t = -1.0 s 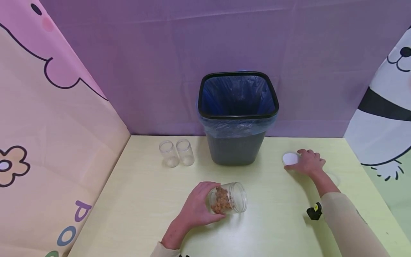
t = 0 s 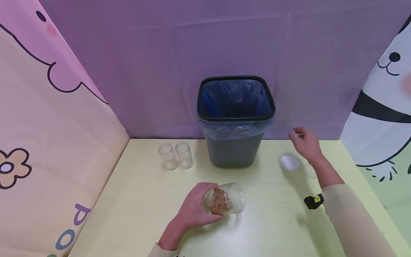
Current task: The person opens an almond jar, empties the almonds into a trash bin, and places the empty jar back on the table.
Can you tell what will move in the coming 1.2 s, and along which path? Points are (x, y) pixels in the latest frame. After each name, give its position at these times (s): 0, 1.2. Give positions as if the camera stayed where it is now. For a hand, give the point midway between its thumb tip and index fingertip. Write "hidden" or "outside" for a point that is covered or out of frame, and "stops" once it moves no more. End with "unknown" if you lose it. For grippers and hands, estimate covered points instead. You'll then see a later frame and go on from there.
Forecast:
clear plastic almond jar: (224, 199) (213, 195)
bunch of brown almonds: (219, 202) (209, 198)
left hand: (215, 199) (204, 195)
right hand: (283, 131) (262, 96)

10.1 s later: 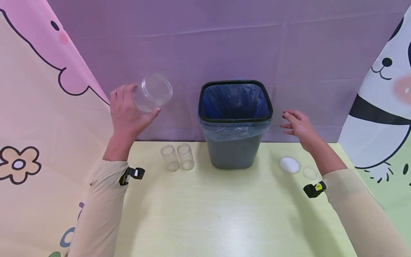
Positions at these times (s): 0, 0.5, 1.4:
clear plastic almond jar: (152, 93) (134, 116) (138, 150)
left hand: (145, 98) (132, 120) (137, 154)
right hand: (277, 113) (284, 128) (291, 145)

